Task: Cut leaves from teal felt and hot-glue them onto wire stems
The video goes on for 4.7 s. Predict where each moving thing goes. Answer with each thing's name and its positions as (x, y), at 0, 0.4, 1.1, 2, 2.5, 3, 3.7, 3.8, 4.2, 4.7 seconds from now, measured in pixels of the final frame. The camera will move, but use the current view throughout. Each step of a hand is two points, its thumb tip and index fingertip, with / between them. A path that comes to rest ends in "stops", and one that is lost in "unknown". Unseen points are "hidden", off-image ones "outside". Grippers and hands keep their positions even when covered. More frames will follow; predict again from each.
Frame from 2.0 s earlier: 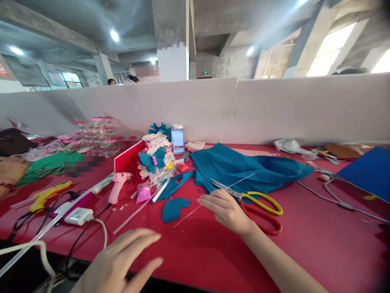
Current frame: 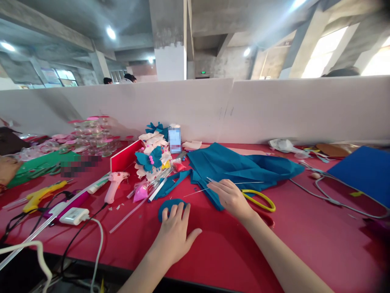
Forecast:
thin wire stem: (222, 185) (223, 184) (211, 203) stops
teal felt leaf: (171, 208) (186, 214) (183, 213) stops
left hand: (198, 229)/(190, 206) (185, 273)/(194, 234) (156, 234)/(162, 222) (163, 236)/(177, 222) (168, 235)/(179, 227) (168, 235)/(180, 226) (167, 220)/(177, 209) (169, 219)/(185, 208) (176, 226)/(181, 208) (182, 224)/(190, 215)
right hand: (217, 190)/(207, 187) (217, 191)/(207, 188) (208, 207)/(198, 210) (206, 207)/(196, 213) (205, 208)/(195, 213) (203, 212)/(194, 214) (200, 218)/(192, 220) stops

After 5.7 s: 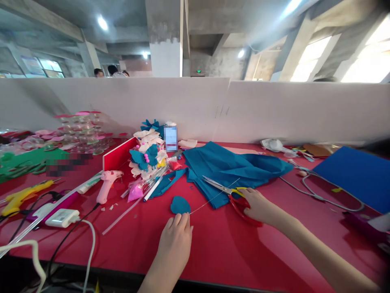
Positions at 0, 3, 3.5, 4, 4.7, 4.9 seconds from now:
thin wire stem: (208, 202) (207, 186) (211, 182) (228, 190) (227, 163) (221, 156)
scissors with red and yellow handles: (230, 191) hidden hidden (227, 239) (209, 203) (204, 187)
left hand: (186, 225)/(189, 220) (184, 206)/(188, 205) (183, 201)/(186, 201) (196, 204)/(199, 205) (193, 179)/(197, 180) (193, 167)/(197, 168)

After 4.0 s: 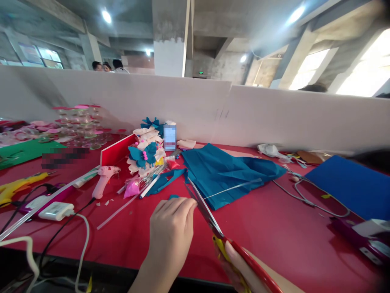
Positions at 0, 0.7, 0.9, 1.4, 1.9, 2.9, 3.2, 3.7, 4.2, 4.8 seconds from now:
thin wire stem: (224, 191) (224, 165) (219, 157) (222, 153) (211, 164) (191, 186) (191, 186) (192, 187) (189, 192) (177, 215)
teal felt leaf: (174, 197) (174, 197) (174, 197) (174, 197) (174, 197) (174, 197) (174, 197) (174, 197) (182, 207) (179, 211)
scissors with red and yellow handles: (221, 237) (205, 201) (201, 187) (208, 173) (226, 182) stops
left hand: (193, 203)/(196, 204) (192, 178)/(195, 180) (191, 166)/(195, 168) (197, 157)/(199, 157) (175, 190)/(178, 188) (175, 220)/(177, 224) (174, 218)/(176, 224) (171, 221)/(177, 221) (173, 214)/(176, 217) (175, 206)/(174, 210)
right hand: outside/(212, 252) (196, 211)/(203, 216) (195, 198)/(202, 199) (200, 182)/(205, 185) (225, 188)/(229, 188) (201, 189)/(197, 191) (201, 189)/(198, 190) (201, 189)/(197, 192) (199, 192)/(194, 193) (189, 207)/(183, 211)

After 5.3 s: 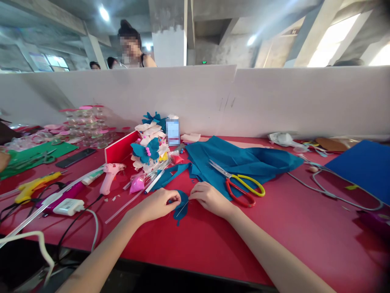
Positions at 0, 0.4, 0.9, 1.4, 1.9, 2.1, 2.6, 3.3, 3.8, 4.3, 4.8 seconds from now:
right hand: (195, 196)/(188, 201) (191, 200)/(187, 200) (192, 200)/(190, 202) (194, 200)/(191, 202) (191, 201)/(189, 202) (191, 201)/(188, 202) (194, 199)/(189, 201) (196, 199)/(188, 205) (196, 199)/(188, 205) (197, 197)/(187, 197) (203, 202)/(188, 204)

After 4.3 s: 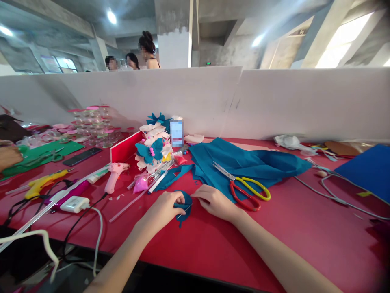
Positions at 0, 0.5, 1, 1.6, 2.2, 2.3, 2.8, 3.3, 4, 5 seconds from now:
left hand: (184, 211)/(185, 205) (183, 211)/(184, 205) (181, 211)/(182, 205) (181, 212)/(182, 204) (181, 212)/(182, 203) (181, 212)/(182, 204) (183, 205)/(182, 205) (182, 203)/(183, 206) stops
right hand: (201, 198)/(190, 199) (206, 204)/(191, 206) (205, 207)/(191, 206) (197, 204)/(190, 204) (197, 204)/(190, 206) (197, 204)/(190, 207) (196, 205)/(190, 207) (196, 204)/(190, 204) (196, 204)/(194, 209) (185, 204)/(183, 203)

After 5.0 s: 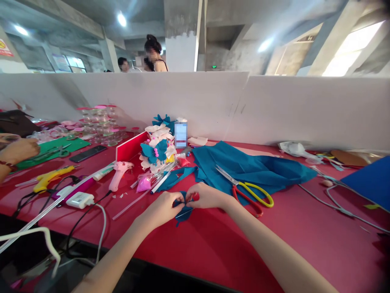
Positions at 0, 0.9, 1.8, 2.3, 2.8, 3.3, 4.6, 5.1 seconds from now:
pink hot glue gun: (121, 171) (120, 171) (120, 164) (152, 195) (156, 199) stops
left hand: (184, 204)/(186, 207) (130, 191)/(124, 192) (127, 171)/(120, 169) (143, 202)/(143, 197) (144, 203)/(148, 197) stops

